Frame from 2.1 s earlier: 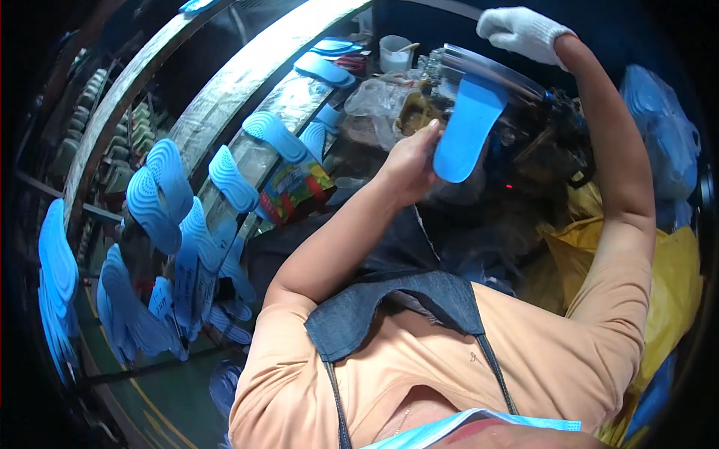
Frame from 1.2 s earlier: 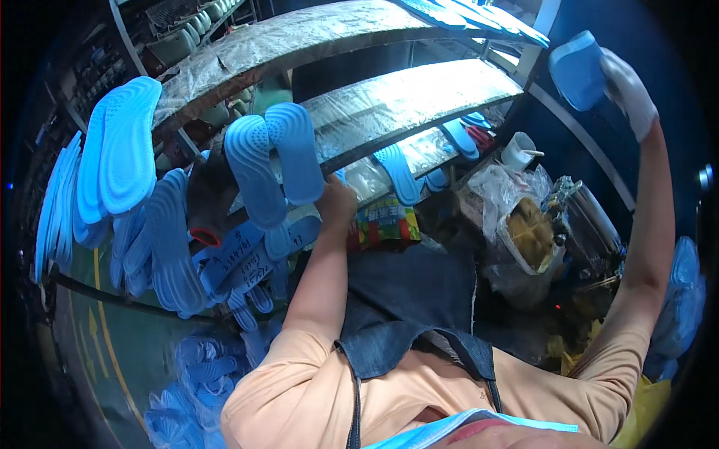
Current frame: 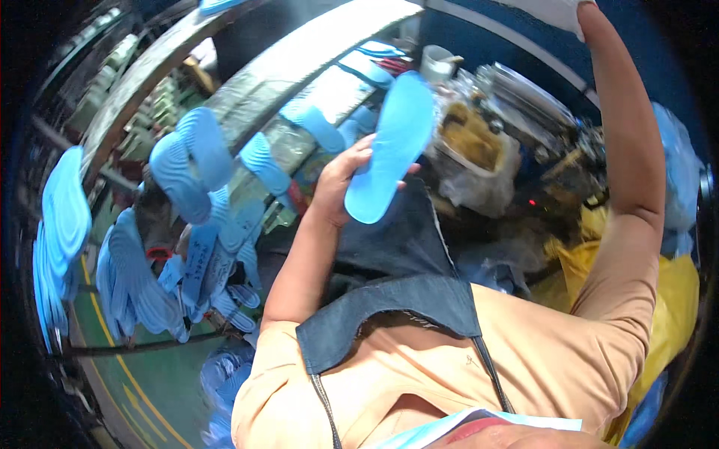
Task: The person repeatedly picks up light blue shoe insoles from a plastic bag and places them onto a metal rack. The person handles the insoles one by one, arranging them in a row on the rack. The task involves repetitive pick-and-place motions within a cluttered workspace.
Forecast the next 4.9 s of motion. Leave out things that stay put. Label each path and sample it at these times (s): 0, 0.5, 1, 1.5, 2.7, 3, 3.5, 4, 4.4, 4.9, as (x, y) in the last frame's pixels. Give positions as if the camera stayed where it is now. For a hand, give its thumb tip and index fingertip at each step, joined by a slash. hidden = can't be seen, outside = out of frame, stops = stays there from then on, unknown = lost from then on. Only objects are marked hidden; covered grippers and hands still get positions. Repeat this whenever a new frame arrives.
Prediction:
light blue insole: (391, 146) (512, 137) (523, 108) outside hidden hidden hidden hidden hidden hidden
light blue insole: (313, 125) (313, 125) (309, 115) (305, 124) (462, 135) (510, 159) (516, 116) (507, 9) (177, 47) outside
left hand: (367, 150)/(392, 132) (461, 134)/(478, 144) (344, 125)/(315, 119) (345, 130)/(317, 119) (419, 151)/(454, 115) (489, 154)/(511, 145) (320, 147)/(301, 139) (270, 158)/(257, 154) (279, 157)/(270, 150) (280, 156)/(264, 146)
right hand: outside (536, 65)/(529, 62) (538, 88)/(531, 87) outside outside (550, 54)/(542, 42) (523, 83)/(518, 85) outside outside/(149, 5) (156, 20)/(157, 17)

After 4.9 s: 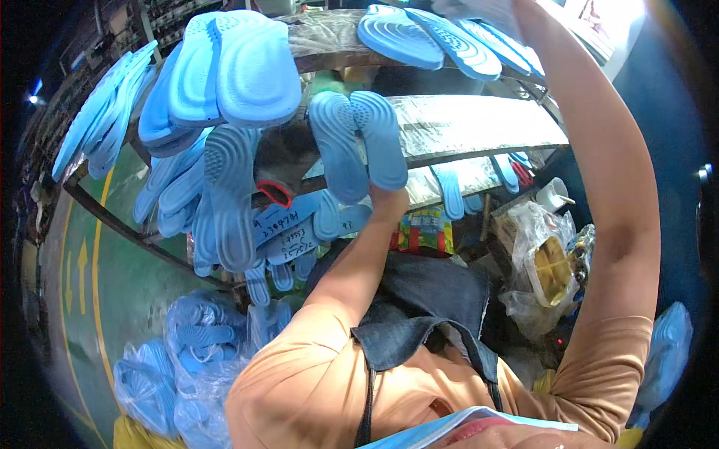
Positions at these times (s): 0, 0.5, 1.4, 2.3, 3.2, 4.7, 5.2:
light blue insole: hidden (513, 250) (584, 258) (581, 71) (578, 86) (578, 86) hidden
light blue insole: (449, 190) (449, 190) (449, 190) (443, 177) (469, 179) (618, 194) (565, 67)
left hand: (386, 183)/(377, 165) (507, 241)/(527, 229) (462, 213)/(457, 196) (448, 203)/(432, 176) (443, 206)/(446, 183) (472, 240)/(474, 239) (475, 240)/(475, 238)
right hand: (426, 4)/outside (631, 181)/(626, 164) (600, 244)/(595, 238) (594, 66)/(587, 74) (607, 121)/(609, 113) (625, 191)/(621, 186) (578, 51)/(570, 64)

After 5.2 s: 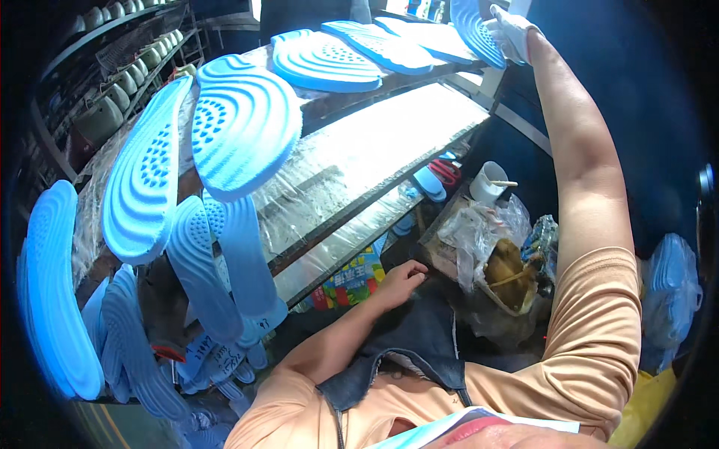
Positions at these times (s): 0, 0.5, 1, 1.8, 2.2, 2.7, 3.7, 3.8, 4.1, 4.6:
left hand: (423, 276)/(424, 270) (427, 273)/(428, 268) (446, 287)/(448, 295) (500, 429)/(502, 423) outside/(489, 441) outside/(472, 439) (483, 438)/(480, 439) (487, 438)/(485, 440) (494, 440)/(494, 445) (490, 444)/(490, 448)
right hand: (490, 5)/(484, 25) (481, 49)/(493, 38) (560, 317)/(569, 282) outside outside/(508, 446) outside outside outside outside outside

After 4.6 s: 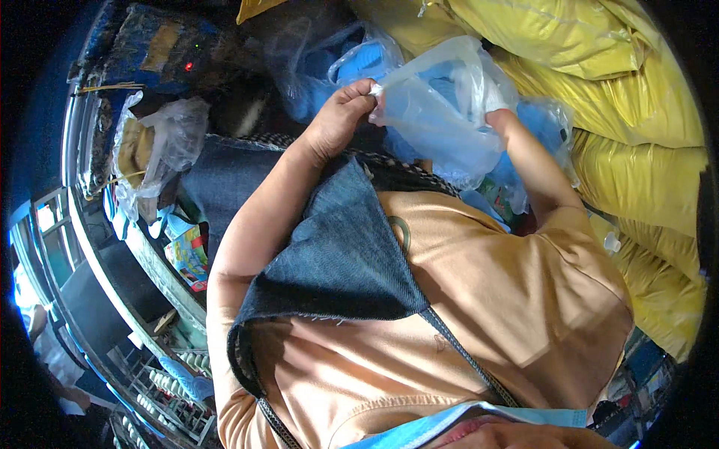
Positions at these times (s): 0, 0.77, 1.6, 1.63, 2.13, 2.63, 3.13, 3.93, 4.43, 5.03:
clear plastic bag of insoles: (444, 110) (440, 108) (438, 115) (439, 114) (347, 213) (347, 213) (347, 213) (448, 103) (436, 109) (443, 116)
stack of light blue insoles: hidden (452, 79) (461, 54) (464, 53) (339, 70) (172, 117) (155, 109) (184, 296) stops
left hand: (375, 101)/(386, 101) (374, 94)/(380, 99) (366, 88)/(372, 90) (366, 88)/(372, 90) (250, 51)/(331, 31) (185, 128)/(174, 78) (201, 140)/(149, 135) (172, 297)/(169, 299) (391, 136)/(379, 111) (367, 130)/(395, 109)
right hand: (458, 84)/(460, 75) (449, 53)/(451, 40) (466, 54)/(455, 31) (470, 53)/(456, 28) (402, 112)/(302, 81) (215, 92)/(216, 21) (214, 88)/(204, 77) (473, 76)/(476, 78) (407, 136)/(401, 132) (469, 100)/(466, 77)

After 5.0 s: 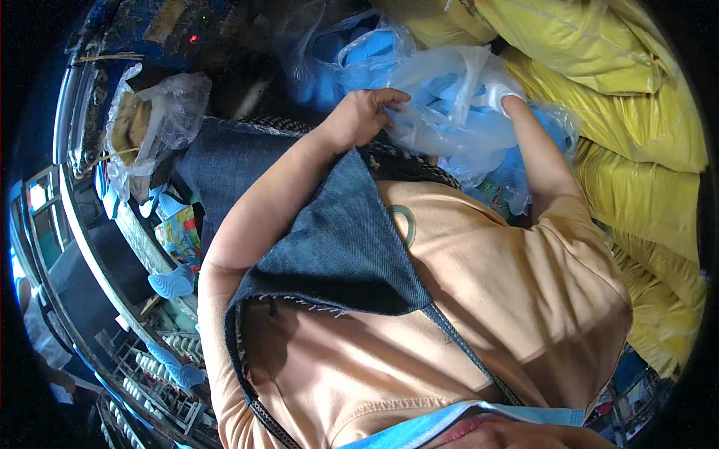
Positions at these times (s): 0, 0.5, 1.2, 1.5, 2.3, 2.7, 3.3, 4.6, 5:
clear plastic bag of insoles: (452, 110) (457, 112) (456, 112) (455, 113) (456, 122) (429, 127) stops
stack of light blue insoles: hidden (468, 114) (474, 109) (473, 109) (477, 49) (468, 49) (429, 65) (194, 92) (186, 119)
left hand: (375, 118)/(406, 99) (379, 135)/(418, 125) (384, 135)/(418, 123) (380, 132)/(417, 121) (377, 113)/(397, 98) (398, 104)/(398, 64) (426, 89)/(410, 52) (157, 123)/(162, 85) (152, 143)/(171, 87)
right hand: (477, 97)/(476, 73) (494, 133)/(482, 111) (492, 128)/(487, 111) (488, 122)/(478, 107) (496, 89)/(485, 55) (495, 97)/(466, 46) (452, 85)/(444, 51) (205, 90)/(206, 38) (193, 119)/(177, 45)

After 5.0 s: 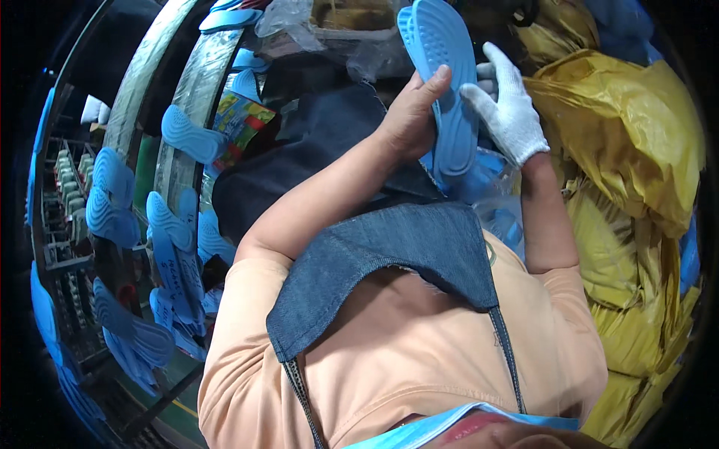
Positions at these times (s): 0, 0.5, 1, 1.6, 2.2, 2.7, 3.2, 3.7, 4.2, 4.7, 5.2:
stack of light blue insoles: (445, 84) (438, 89) (427, 78) (253, 66) (198, 81) stops
light blue insole: hidden hidden hidden hidden (189, 132) (370, 16) outside outside hidden hidden hidden
light blue insole: hidden hidden hidden hidden hidden hidden hidden (205, 83) (221, 82) (224, 84) (212, 78)
left hand: (447, 68)/(462, 60) (459, 80)/(447, 59) (446, 77)/(432, 57) (208, 96)/(176, 111) (186, 132)/(169, 134) (335, 4)/outside (321, 13)/(334, 18) (232, 68)/(206, 79) (237, 74)/(206, 80) (238, 76)/(209, 80) (205, 84)/(207, 54)
right hand: (457, 94)/(488, 51) (452, 119)/(474, 64) (442, 120)/(459, 58) (261, 52)/(265, 42) (204, 75)/(205, 55) outside outside outside unknown

